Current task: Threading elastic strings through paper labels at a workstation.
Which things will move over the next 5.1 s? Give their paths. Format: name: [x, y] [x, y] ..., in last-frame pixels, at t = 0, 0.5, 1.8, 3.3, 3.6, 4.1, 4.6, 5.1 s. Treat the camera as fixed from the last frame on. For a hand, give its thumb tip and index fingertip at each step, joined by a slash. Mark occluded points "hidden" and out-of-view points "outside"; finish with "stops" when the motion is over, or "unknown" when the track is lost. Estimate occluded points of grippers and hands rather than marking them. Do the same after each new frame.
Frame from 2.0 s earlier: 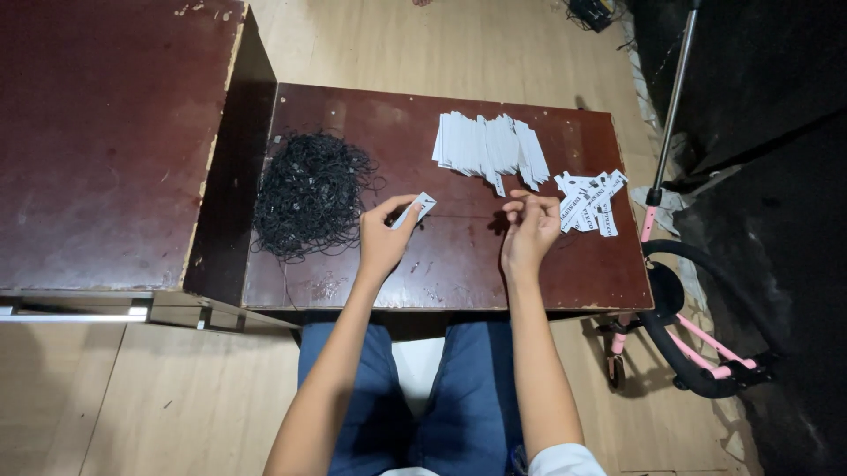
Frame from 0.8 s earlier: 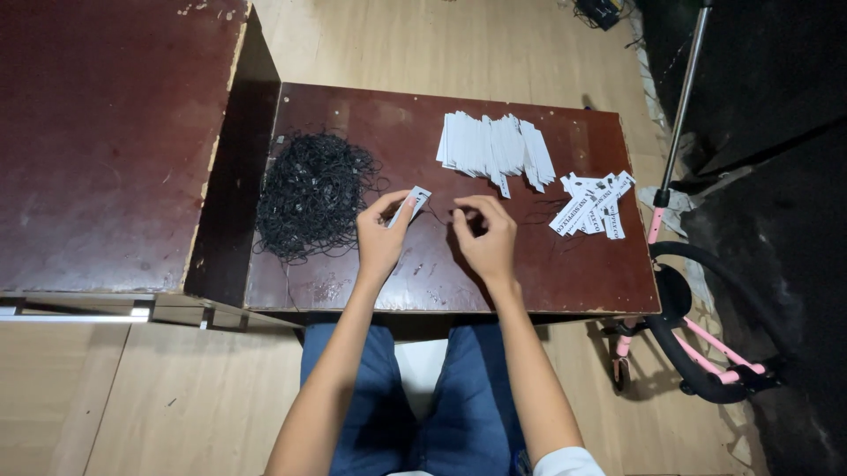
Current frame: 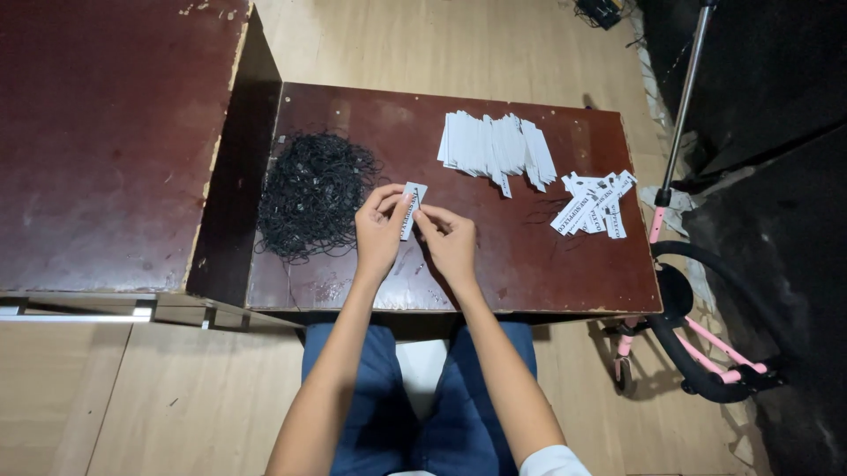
white printed paper label: [412, 210] [520, 207] [566, 211] stops
white printed paper label: hidden hidden [502, 183] [466, 209] [450, 212] [442, 219] [424, 227] [413, 236]
black elastic string: hidden [409, 204] [421, 211] [420, 210] [422, 211] [421, 209] [425, 205] [430, 208]
left hand: [411, 195]/[409, 183] [398, 195]/[406, 189] [417, 213]/[421, 210] [423, 208]/[426, 206] [425, 208]/[426, 206] [422, 206]/[424, 204] [424, 207]/[429, 206] [426, 209]/[432, 208]
right hand: [414, 213]/[415, 203] [529, 213]/[529, 203] [500, 203]/[508, 190] [459, 200]/[457, 187] [446, 213]/[443, 192] [438, 219]/[438, 208] [435, 215]/[425, 211] [428, 218]/[432, 202]

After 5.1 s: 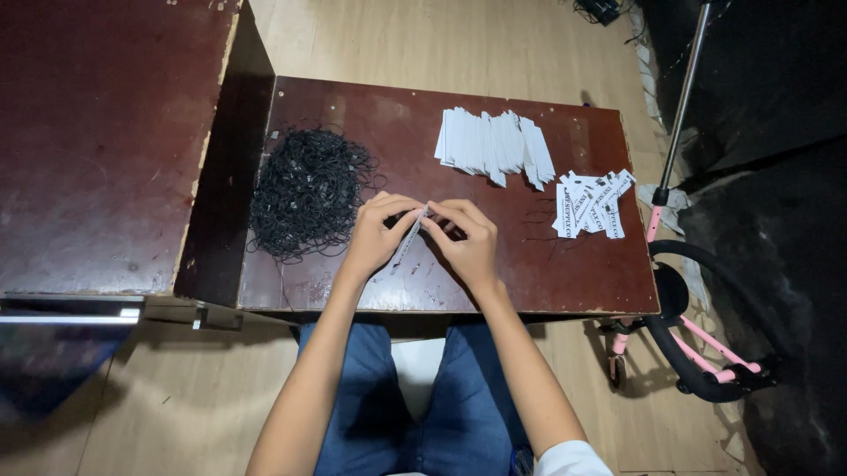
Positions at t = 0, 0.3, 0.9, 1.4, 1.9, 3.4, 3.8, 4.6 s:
white printed paper label: [409, 235] [408, 238] [411, 234] [411, 229] [411, 227] [448, 212] [584, 214] [540, 233]
black elastic string: [426, 208] [427, 208] [428, 209] [450, 204] [471, 211] hidden hidden [539, 209]
left hand: [423, 209]/[429, 208] [421, 210]/[427, 210] [421, 212]/[428, 212] [416, 206]/[425, 206] [414, 207]/[422, 207] [390, 190]/[403, 192] [371, 188]/[382, 181] [356, 197]/[372, 187]
right hand: [424, 217]/[428, 201] [426, 216]/[426, 205] [427, 214]/[428, 209] [475, 201]/[477, 198] [536, 194]/[537, 196] [467, 205]/[468, 199] [597, 197]/[603, 192] [460, 218]/[453, 199]

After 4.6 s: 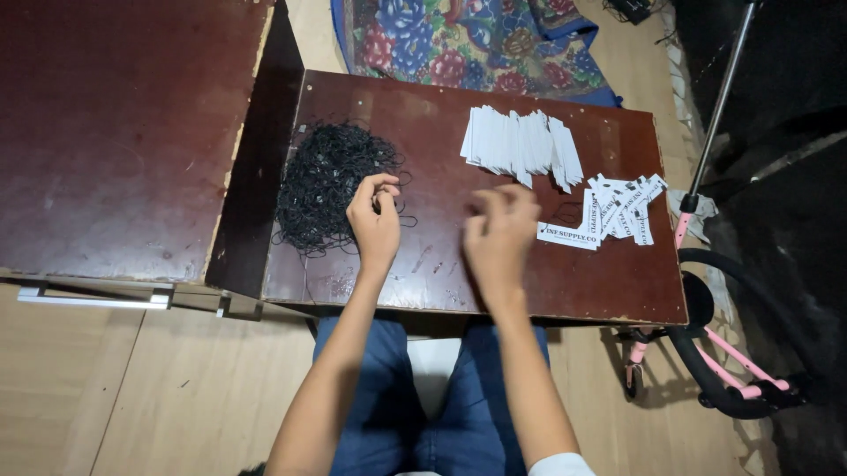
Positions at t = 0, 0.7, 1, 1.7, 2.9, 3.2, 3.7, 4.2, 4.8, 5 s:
white printed paper label: hidden hidden hidden hidden hidden hidden hidden hidden [513, 201] [482, 207]
black elastic string: [405, 216] [436, 205] [459, 219] [455, 212] [462, 209] [445, 214] [428, 225] [442, 222] stops
left hand: [381, 193]/[397, 184] [431, 204]/[440, 195] [444, 209]/[447, 208] [450, 211]/[449, 194] [445, 208]/[450, 204] [425, 193]/[430, 190] [418, 193]/[415, 187] [427, 197]/[434, 187] [433, 202]/[437, 195] [434, 205]/[436, 193]
right hand: [484, 218]/[479, 199] [442, 210]/[441, 207] [492, 195]/[488, 194] [477, 199]/[483, 186] [489, 202]/[494, 192] [475, 219]/[475, 204] [449, 231]/[446, 220] [523, 190]/[527, 188] [529, 192]/[539, 179] [486, 201]/[517, 160]

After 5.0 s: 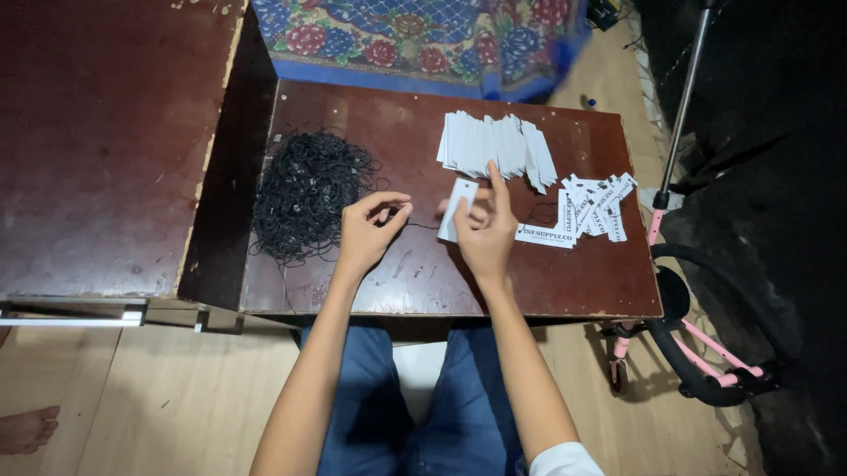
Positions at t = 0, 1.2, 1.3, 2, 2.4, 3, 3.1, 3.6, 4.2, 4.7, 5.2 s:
white printed paper label: [458, 210] [420, 239] [416, 242] [422, 231] [414, 234] [414, 229] [414, 230] [446, 225] [557, 224] [566, 229] [566, 229]
black elastic string: [420, 225] [420, 208] [421, 209] [441, 212] [464, 210] [425, 208] [417, 210] [469, 218] [523, 226] stops
left hand: [412, 210]/[413, 198] [419, 212]/[420, 203] [418, 214]/[419, 205] [418, 213]/[415, 203] [413, 211]/[412, 200] [415, 207]/[411, 194] [415, 208]/[411, 197] [396, 191]/[399, 183] [383, 189]/[394, 190] [377, 188]/[390, 191] [375, 188]/[388, 191]
right hand: [462, 204]/[490, 163] [432, 209]/[413, 212] [427, 210]/[411, 213] [472, 192]/[459, 190] [538, 184]/[529, 180] [435, 212]/[434, 190] [414, 221]/[414, 203] [459, 229]/[459, 219] [565, 231]/[565, 226] [539, 224]/[538, 217] [396, 231]/[396, 223]

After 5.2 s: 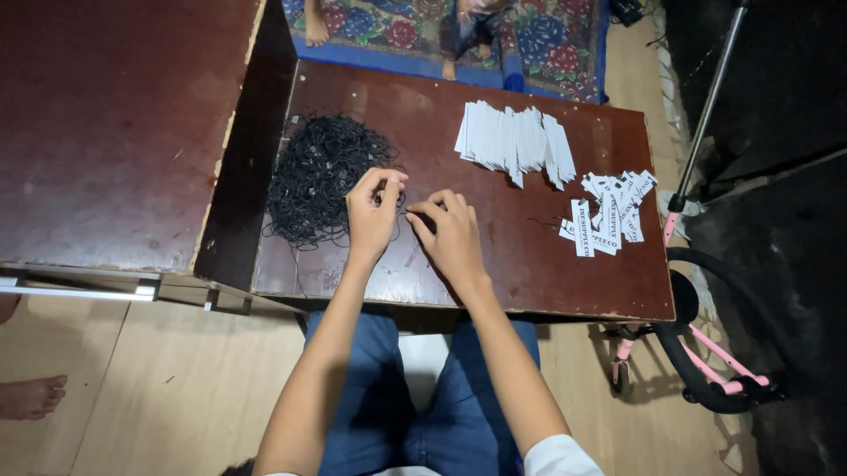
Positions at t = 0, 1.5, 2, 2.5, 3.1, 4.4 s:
white printed paper label: hidden hidden hidden hidden [511, 192] [441, 210]
black elastic string: [404, 212] [436, 196] [421, 210] [421, 211] [423, 212] [424, 204]
left hand: [393, 175]/[406, 179] [389, 170]/[386, 184] [399, 176]/[391, 185] [408, 180]/[386, 173] [419, 187]/[418, 181] [430, 194]/[427, 188]
right hand: [410, 219]/[411, 212] [479, 204]/[482, 200] [515, 196]/[527, 177] [515, 189]/[515, 183] [511, 195]/[513, 191] [436, 201]/[437, 192]

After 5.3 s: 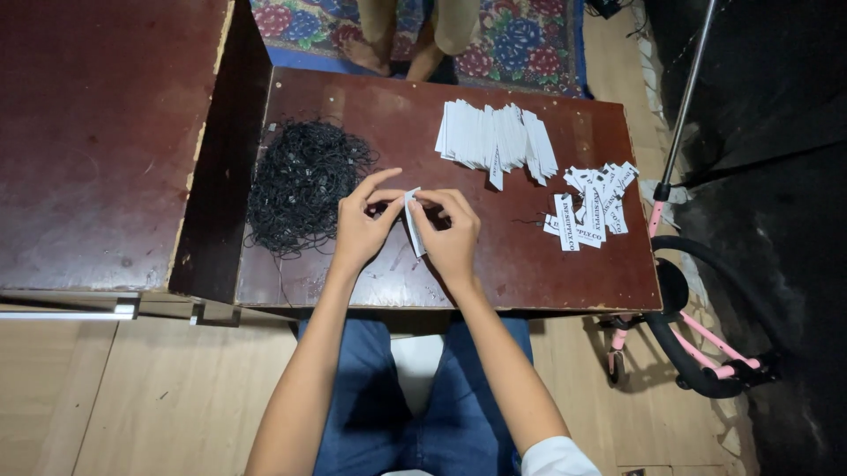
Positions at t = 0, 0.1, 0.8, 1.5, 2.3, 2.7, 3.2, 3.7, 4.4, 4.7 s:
white printed paper label: [414, 222] [415, 222] [413, 220] [411, 210] [407, 217] [408, 213] [420, 210] [572, 214] stops
black elastic string: [405, 201] [407, 201] [448, 202] [452, 195] [410, 194] [410, 193] [411, 190] hidden hidden hidden
left hand: [405, 200]/[405, 170] [400, 202]/[406, 177] [404, 196]/[405, 186] [397, 190]/[396, 180] [401, 191]/[400, 180] [398, 189]/[397, 179] [383, 181]/[389, 170] [376, 180]/[388, 178] stops
right hand: [412, 200]/[417, 193] [412, 200]/[416, 196] [484, 184]/[486, 183] [509, 185]/[511, 185] [415, 202]/[416, 193] [419, 208]/[419, 200] [428, 206]/[431, 194] [578, 211]/[585, 203] [491, 195]/[500, 181] [495, 189]/[497, 182]

